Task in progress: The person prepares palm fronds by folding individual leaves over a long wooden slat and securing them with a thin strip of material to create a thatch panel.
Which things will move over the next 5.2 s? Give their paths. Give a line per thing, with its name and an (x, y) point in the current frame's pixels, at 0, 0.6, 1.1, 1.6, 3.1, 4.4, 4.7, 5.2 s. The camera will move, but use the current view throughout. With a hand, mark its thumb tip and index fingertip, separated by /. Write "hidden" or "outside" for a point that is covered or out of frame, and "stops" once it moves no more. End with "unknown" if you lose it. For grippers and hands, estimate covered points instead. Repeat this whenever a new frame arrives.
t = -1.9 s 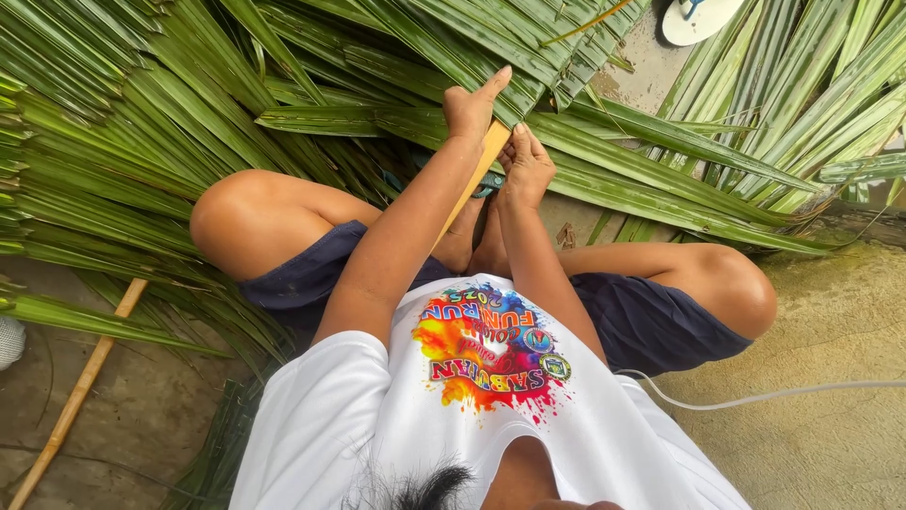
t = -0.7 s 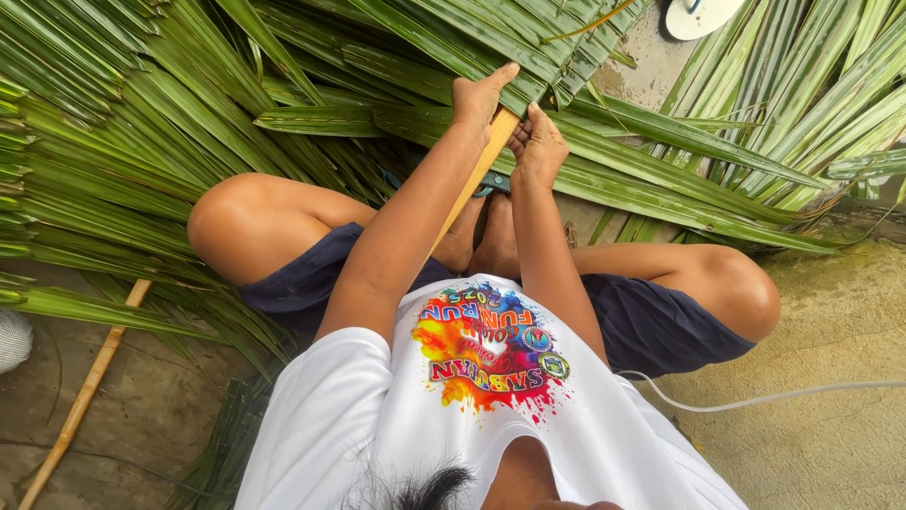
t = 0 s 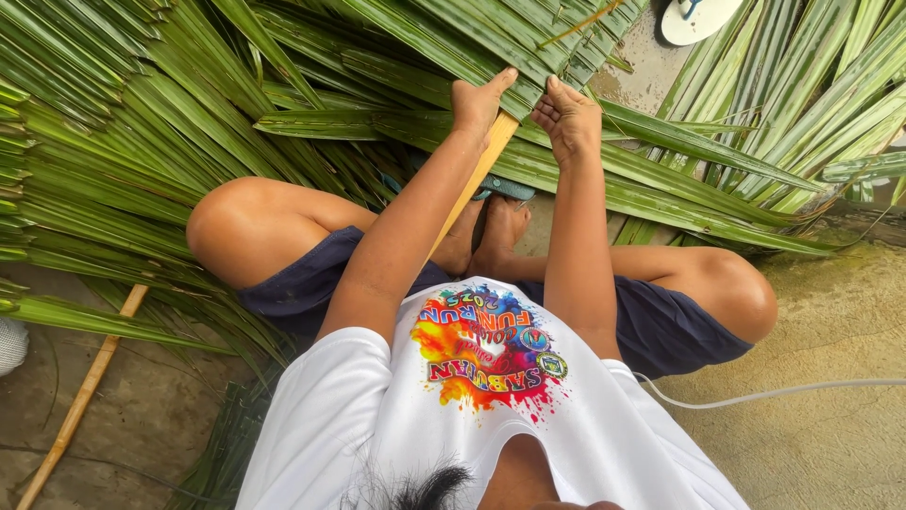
long wooden slat: (466, 191) (463, 191) (457, 191) (465, 177) (445, 207) (443, 209) (442, 207) (446, 201)
right hand: (547, 77)/(543, 80) (529, 59)/(533, 67) (520, 48)/(523, 52) (510, 44)/(517, 41) (516, 48)/(522, 46) (516, 48)/(520, 46) (514, 47)/(518, 45) (508, 47)/(512, 45)

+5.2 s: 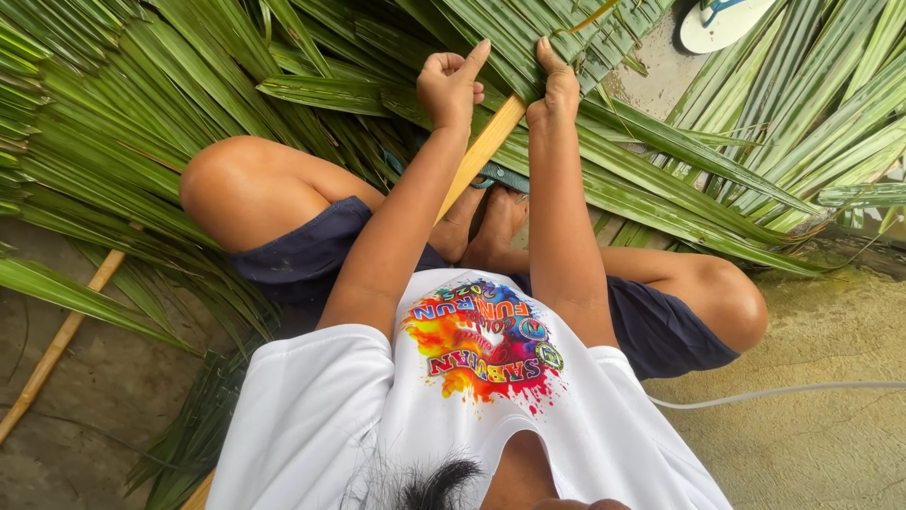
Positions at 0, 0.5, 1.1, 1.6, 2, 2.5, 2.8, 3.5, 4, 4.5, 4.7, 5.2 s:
long wooden slat: (456, 188) (462, 186) (477, 166) (499, 131) (508, 124) (511, 119) (512, 121) (508, 134) stops
left hand: (490, 44)/(472, 69) (502, 58)/(492, 80) (527, 46)/(504, 56) (520, 41)/(505, 60) (531, 41)/(513, 56) (538, 46)/(512, 66) (538, 49)/(510, 64) (540, 55)/(508, 71) (538, 60)/(506, 78) (537, 58)/(496, 73) (537, 59)/(509, 80) (532, 57)/(499, 73)
right hand: (536, 39)/(539, 38) (539, 39)/(541, 38) (536, 43)/(542, 38) (534, 33)/(548, 53) (542, 37)/(555, 60) (528, 64)/(533, 73) (557, 64)/(554, 84) (557, 72)/(551, 82) (556, 81)/(549, 90) (537, 99)/(535, 110) (535, 100)/(535, 115) (565, 75)/(554, 94)

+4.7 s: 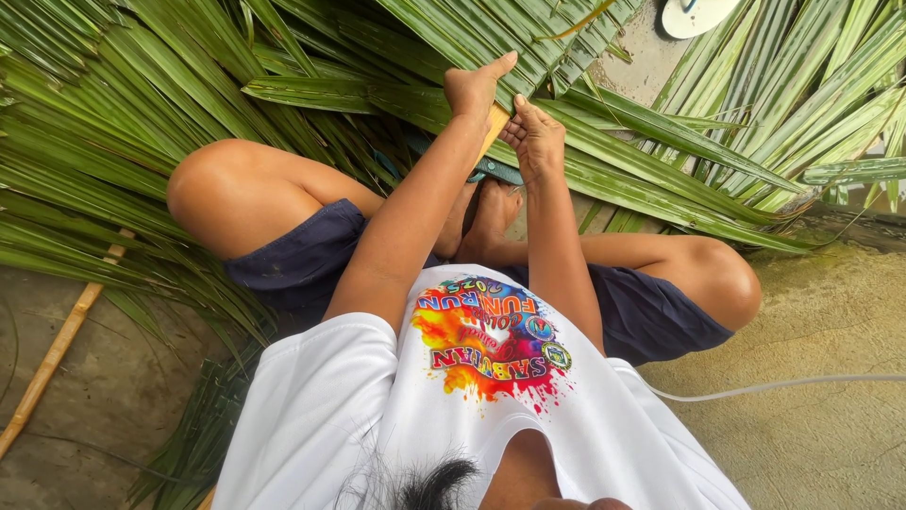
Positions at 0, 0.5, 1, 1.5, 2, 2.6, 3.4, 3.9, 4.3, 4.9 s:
long wooden slat: (491, 135) (489, 133) (485, 134) (489, 129) (492, 123) (499, 123) (500, 117) (500, 116) (498, 115) (489, 129)
palm leaf thatch panel: (527, 28) (525, 26) (521, 25) (523, 20) (506, 5) (540, 9) (542, 1) outside outside (541, 7)
thin binding strip: (583, 23) (583, 23) (583, 23) outside outside (461, 62) (458, 56) (452, 49) (356, 77) (423, 78)
left hand: (515, 54)/(489, 76) (511, 52)/(479, 70) (511, 52)/(483, 71) (503, 55)/(476, 74) (504, 51)/(479, 77) (512, 53)/(487, 68) (512, 50)/(497, 66) stops
right hand: (515, 95)/(516, 110) (544, 70)/(534, 88) (524, 49)/(525, 62) (571, 8)/(580, 5) outside (543, 49)/(548, 47) (534, 39)/(535, 42) (528, 38)/(533, 43) (525, 39)/(530, 43) (552, 64)/(553, 56)

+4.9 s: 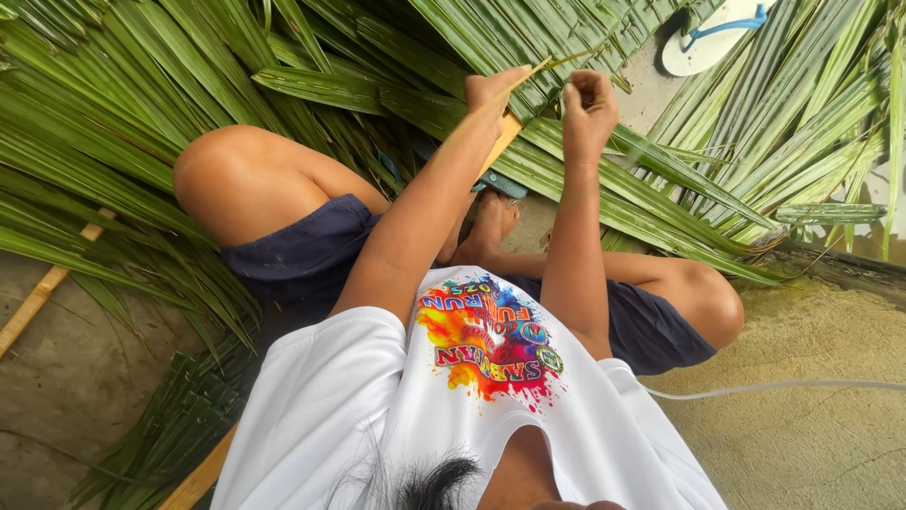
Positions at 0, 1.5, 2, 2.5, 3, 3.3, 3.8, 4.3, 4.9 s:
long wooden slat: (501, 142) (499, 141) (492, 150) (485, 161) (483, 164) stops
palm leaf thatch panel: (563, 31) (559, 32) (555, 37) (554, 40) (555, 42) (551, 43) (553, 48) (554, 44) (569, 19)
thin binding strip: (517, 82) (550, 53) (563, 58) (552, 60) (548, 65) (544, 66) (545, 70) (546, 69) (535, 83)
left hand: (533, 65)/(513, 79) (534, 60)/(500, 81) (534, 62)/(492, 86) stops
right hand: (569, 86)/(572, 79) (537, 101)/(536, 104) (533, 98)/(530, 102) (537, 96)/(532, 103) (537, 101)/(531, 109) (536, 102)/(529, 110) (538, 108)/(530, 117) (538, 106)/(528, 117) (551, 107)/(539, 121)

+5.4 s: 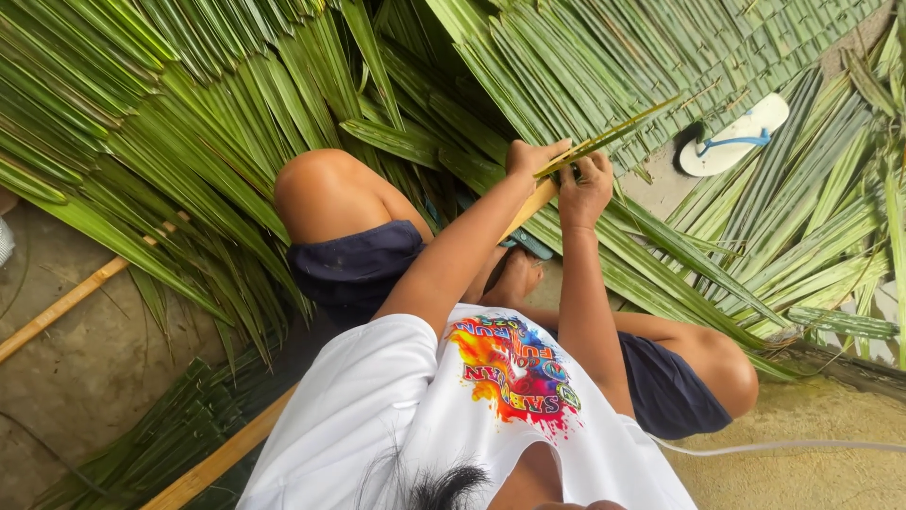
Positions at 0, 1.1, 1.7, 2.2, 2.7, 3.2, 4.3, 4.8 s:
long wooden slat: (527, 211) (524, 207) (517, 213) (515, 214) (515, 211) (513, 217) (528, 208) (513, 227)
palm leaf thatch panel: (644, 64) (633, 78) (645, 74) (634, 69) (632, 65) (601, 105) (606, 104) (603, 112)
thin binding strip: (606, 137) (742, 202) (631, 95) (597, 103) (578, 113) (607, 128) (586, 147) (584, 156)
left hand: (575, 144)/(541, 155) (562, 141)/(532, 153) (550, 122)/(522, 135) (549, 124)/(523, 137) (540, 129)/(521, 132) (551, 122)/(528, 135) (568, 140)/(546, 152) (568, 139)/(536, 153)
right hand: (566, 153)/(568, 155) (895, 169)/(884, 171) (560, 61)/(552, 61) (543, 83)/(541, 85) (541, 87)/(538, 85) (735, 94)/(725, 98) (552, 172)/(545, 156) (544, 192)/(530, 202)

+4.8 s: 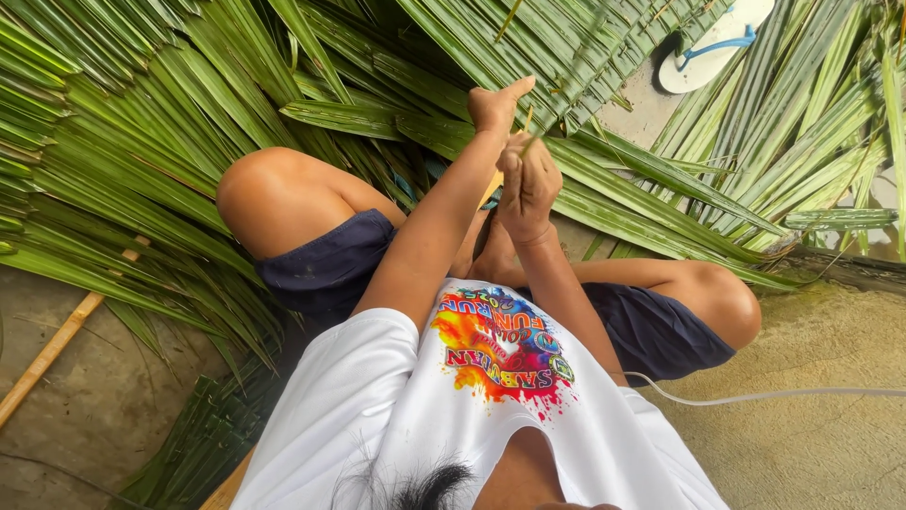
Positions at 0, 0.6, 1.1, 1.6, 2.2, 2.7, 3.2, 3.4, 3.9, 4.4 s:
long wooden slat: (491, 188) (519, 147) (516, 150) (471, 201) (447, 226) (447, 226) (447, 226) (431, 247) (486, 141) (460, 152)
palm leaf thatch panel: (569, 40) (569, 39) (568, 39) (569, 55) (556, 57) (556, 57) (556, 57) (556, 57) (608, 21) (684, 17)
thin binding strip: (552, 106) (518, 85) (502, 85) (594, 77) (594, 77) (594, 77) (594, 77) (594, 77) hidden hidden
long green palm leaf: hidden hidden hidden (647, 205) (640, 203) (666, 215) (703, 177) (648, 160) (651, 167) (699, 149)
left hand: (535, 79)/(502, 102) (535, 82)/(503, 105) (531, 80)/(490, 101) (513, 81)/(484, 92) (426, 65)/(447, 77) (407, 72)/(418, 67) (436, 108)/(443, 94) (486, 175)/(487, 162) (501, 167)/(493, 176) (530, 93)/(530, 82)
right hand: (513, 156)/(501, 168) (498, 143)/(500, 187) (485, 159)/(490, 203) (565, 144)/(601, 120) (503, 153)/(520, 128) (576, 164)/(574, 162) (771, 166)/(755, 153) (686, 162)/(668, 155) (578, 52)/(604, 36) outside

